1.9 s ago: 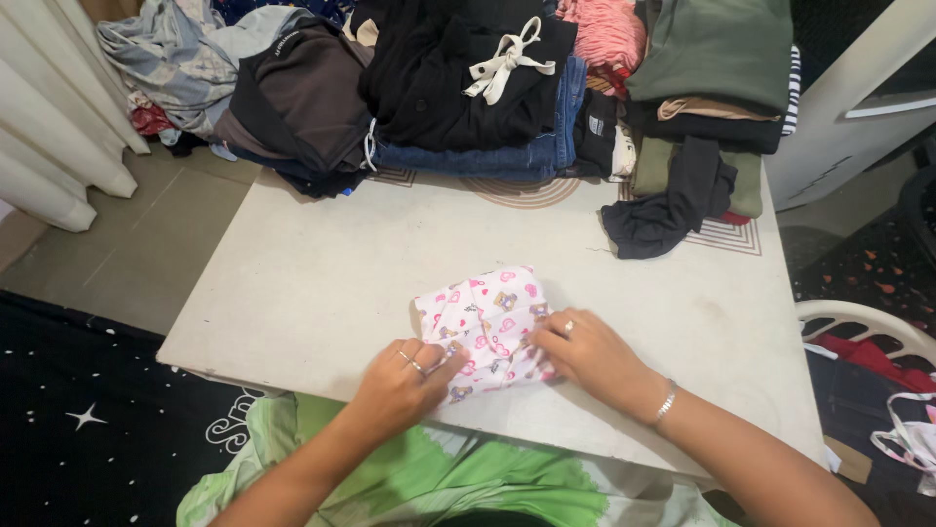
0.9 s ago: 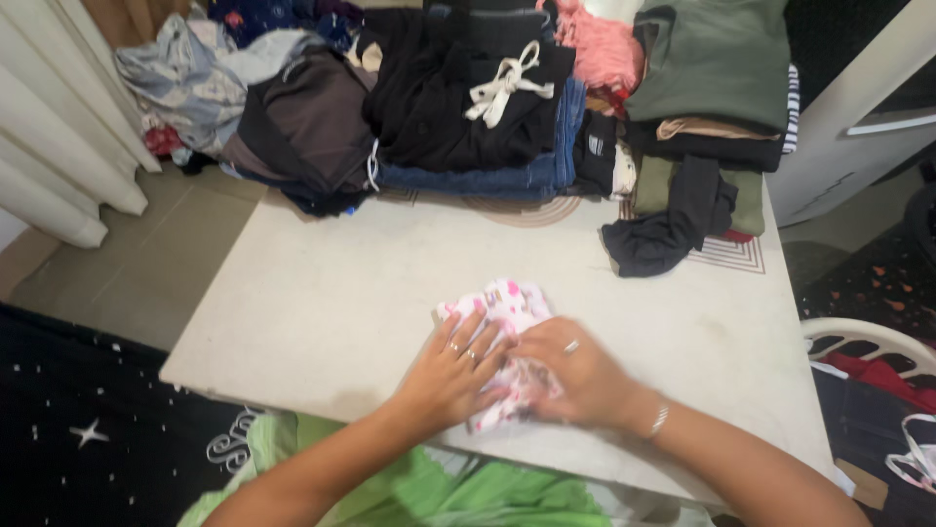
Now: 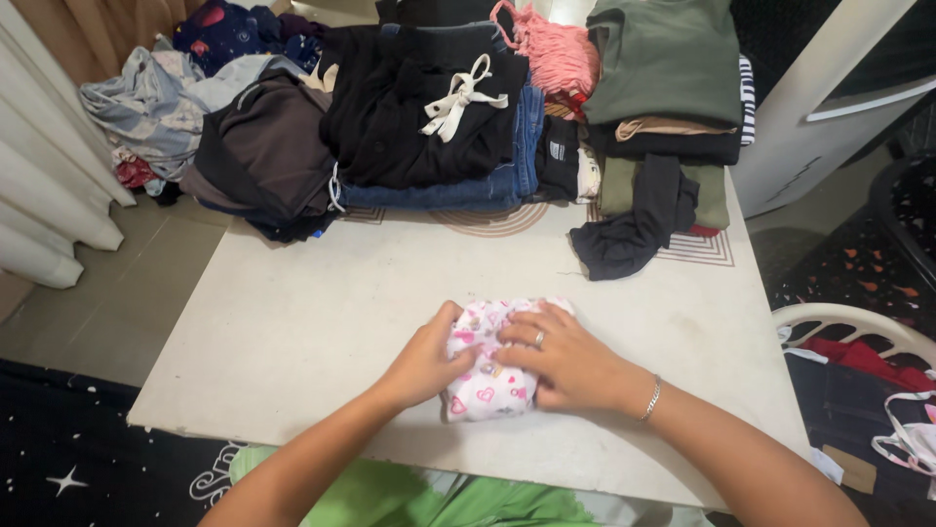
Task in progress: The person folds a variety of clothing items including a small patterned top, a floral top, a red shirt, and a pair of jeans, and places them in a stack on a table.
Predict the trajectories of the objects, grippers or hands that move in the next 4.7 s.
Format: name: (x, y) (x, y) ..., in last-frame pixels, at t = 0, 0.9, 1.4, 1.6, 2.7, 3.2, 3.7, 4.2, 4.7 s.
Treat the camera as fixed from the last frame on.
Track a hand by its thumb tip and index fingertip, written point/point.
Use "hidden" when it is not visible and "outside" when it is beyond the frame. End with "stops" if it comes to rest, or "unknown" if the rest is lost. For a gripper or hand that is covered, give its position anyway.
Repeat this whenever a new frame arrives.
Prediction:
white top with pink hearts and bears: (494, 360) (573, 190) (573, 119) (578, 123) (589, 115) stops
pink floral strappy top: (913, 439) (913, 439) (913, 439) (913, 439) (913, 439) outside (788, 343) (631, 328) (620, 224)
left hand: (475, 358)/(465, 332) (528, 183)/(545, 162) (574, 158)/(548, 118) (582, 170)/(548, 124) (697, 501)/(740, 464) (695, 488)/(741, 454) (698, 343)/(701, 297) (600, 307)/(596, 271) (519, 140)/(528, 144)
right hand: (527, 394)/(495, 358) (644, 243)/(687, 201) (632, 223)/(671, 182) (624, 225)/(660, 183) (842, 446)/(866, 420) outside (810, 298)/(749, 270) (697, 188)/(669, 193) (790, 172)/(767, 125)

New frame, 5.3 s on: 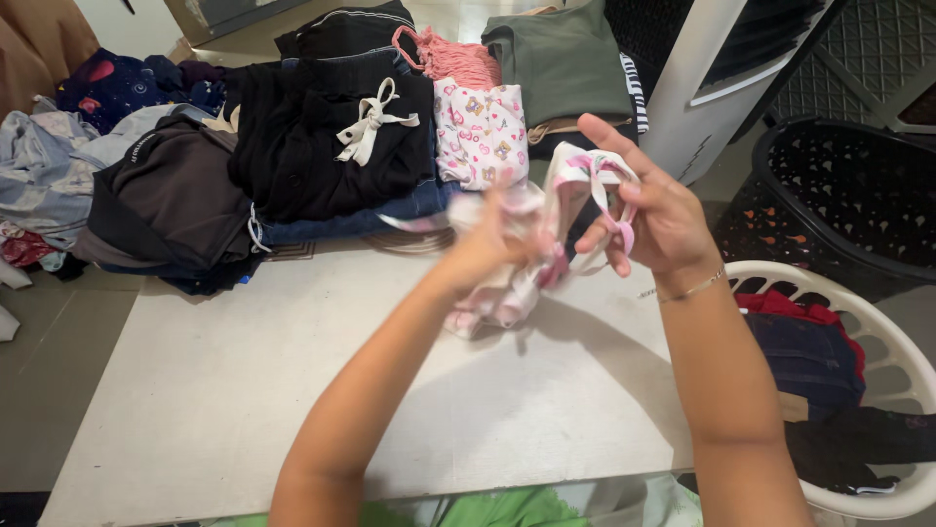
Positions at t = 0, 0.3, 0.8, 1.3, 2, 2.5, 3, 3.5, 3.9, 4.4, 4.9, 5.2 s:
pink floral strappy top: (524, 249) (521, 234) (469, 245) (536, 232) (483, 219) (549, 231) (550, 345) (397, 367) (451, 322) (418, 332) (446, 393) (440, 364)
left hand: (546, 242)/(510, 169) (490, 220)/(474, 168) (427, 178)/(474, 167) (438, 204)/(433, 201) (448, 169)/(468, 130) (442, 216)/(452, 205) (541, 237)/(536, 264) (193, 223)/(205, 262) (305, 343)/(309, 321) (299, 397)/(290, 381) (312, 339)/(293, 347) (339, 310)/(340, 284)
right hand: (632, 184)/(587, 129) (696, 173)/(673, 84) (557, 234)/(539, 227) (660, 139)/(635, 121) (519, 251)/(500, 226) (661, 123)/(644, 113) (528, 257)/(534, 273) (538, 290)/(526, 288) (606, 221)/(583, 232) (593, 285)/(590, 269) (553, 249)/(542, 248) (523, 268)/(514, 232)

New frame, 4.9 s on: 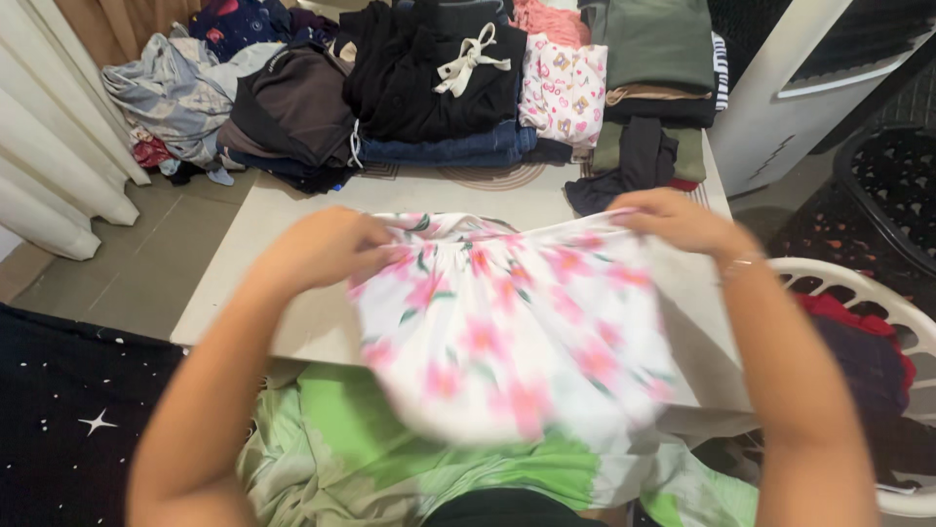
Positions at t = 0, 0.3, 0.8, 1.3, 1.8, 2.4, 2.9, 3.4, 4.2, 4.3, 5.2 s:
pink floral strappy top: (509, 322) (500, 308) (491, 304) (486, 295) (484, 303) (501, 295) (491, 292) (491, 293) (476, 285) (476, 290) (443, 298)
left hand: (401, 256)/(381, 262) (415, 248)/(420, 225) (438, 327)/(439, 270) (402, 423)/(437, 354) (439, 408)/(455, 375) (458, 289)/(463, 268) (456, 300)/(464, 266) (458, 223)/(446, 197) (455, 242)/(454, 190) (471, 259)/(476, 220) (429, 263)/(412, 229)
right hand: (622, 225)/(610, 225) (587, 242)/(585, 206) (595, 320)/(567, 300) (517, 455)/(468, 380) (494, 419)/(468, 388) (575, 307)/(566, 286) (531, 313)/(531, 260) (510, 228)/(508, 210) (521, 238)/(523, 223) (515, 261)/(513, 247) (452, 315)/(448, 271)

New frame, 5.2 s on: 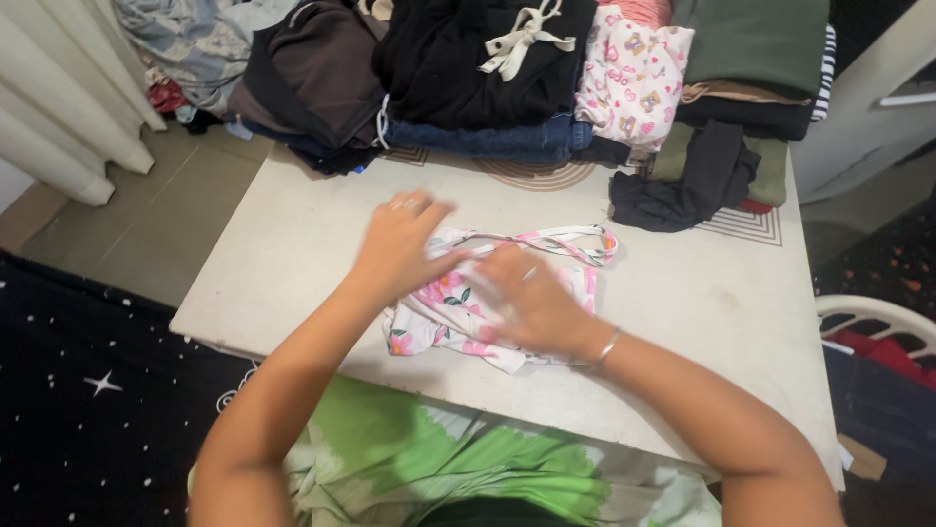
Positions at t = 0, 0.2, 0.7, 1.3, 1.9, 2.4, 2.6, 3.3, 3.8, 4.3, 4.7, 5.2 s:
pink floral strappy top: (475, 300) (481, 302) (459, 297) (451, 308) (440, 309) (491, 329) (500, 335) (485, 320) (489, 321) (487, 329) (468, 341) (456, 335)
left hand: (464, 257)/(448, 216) (512, 253)/(497, 208) (298, 186)/(280, 156) (339, 303)/(345, 273) (179, 267)/(193, 268) (567, 252)/(564, 238) (576, 273)/(573, 272) (442, 321)/(452, 323) (447, 344)/(468, 315) (497, 376)/(511, 320) (462, 459)/(492, 382) (444, 387)/(457, 352)
right hand: (483, 322)/(484, 271) (477, 365)/(457, 298) (483, 363)/(465, 303) (437, 372)/(401, 332) (450, 380)/(409, 340) (545, 295)/(539, 220) (570, 283)/(553, 223) (483, 330)/(471, 297) (523, 336)/(501, 314) (556, 321)/(562, 308) (542, 386)/(498, 334) (523, 410)/(486, 358)

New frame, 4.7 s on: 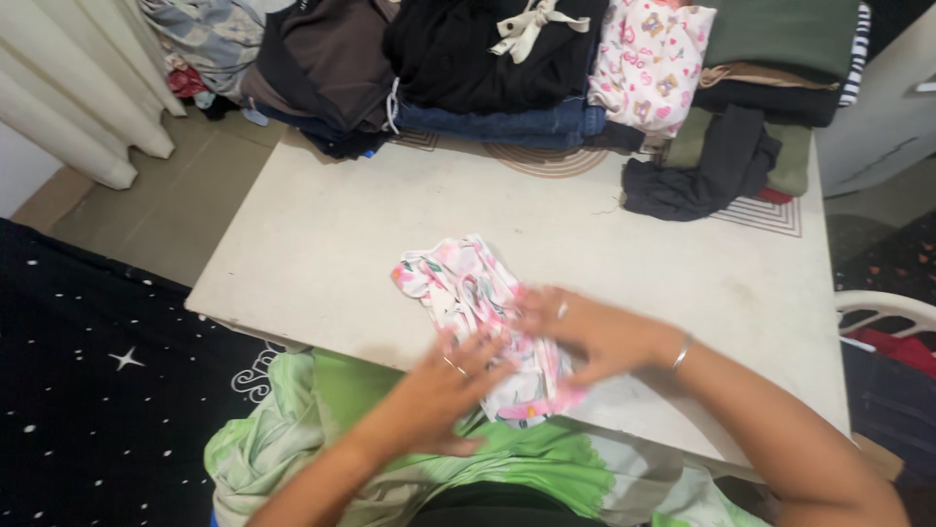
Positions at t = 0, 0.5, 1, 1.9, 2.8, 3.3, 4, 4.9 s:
pink floral strappy top: (486, 325) (473, 319) (481, 290) (477, 291) (701, 35) (706, 25) (658, 47) (658, 47)
red ribbed shirt: (895, 348) (895, 348) (895, 348) (895, 348) (895, 348) (895, 348) (895, 348) outside
left hand: (475, 441)/(508, 366) (459, 370)/(474, 336) (449, 278)/(437, 233) (471, 358)/(462, 268) (644, 50)/(671, 15) (716, 54)/outside (832, 467)/(887, 444) (809, 469)/(861, 454)
right hand: (558, 372)/(517, 318) (538, 396)/(503, 343) (501, 271)/(508, 249) (515, 298)/(488, 270) (686, 188)/(638, 184) (682, 199)/(647, 185) outside/(909, 371) outside

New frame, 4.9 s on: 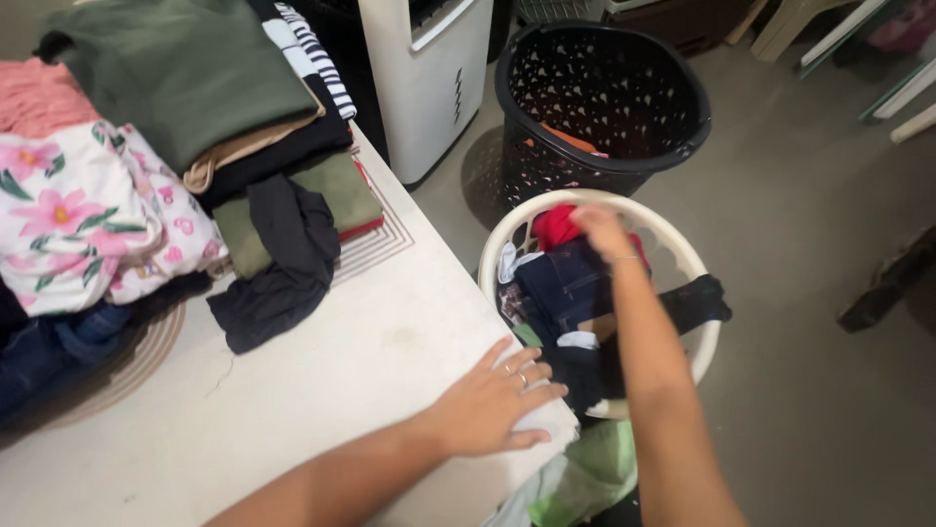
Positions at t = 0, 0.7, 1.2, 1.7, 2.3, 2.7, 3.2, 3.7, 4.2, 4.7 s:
red ribbed shirt: (559, 225) (342, 311) (356, 521) (379, 487) outside outside outside outside outside outside
left hand: (545, 442)/(560, 389) (416, 394)/(316, 290) outside outside/(199, 524) outside outside outside outside outside outside
right hand: (570, 209)/(567, 212) (367, 168)/(300, 140) (288, 459)/(272, 449) (516, 369)/(515, 355) (284, 508)/(276, 480) outside outside (306, 434)/(285, 436) (430, 500)/(397, 495) (284, 517)/(277, 492)

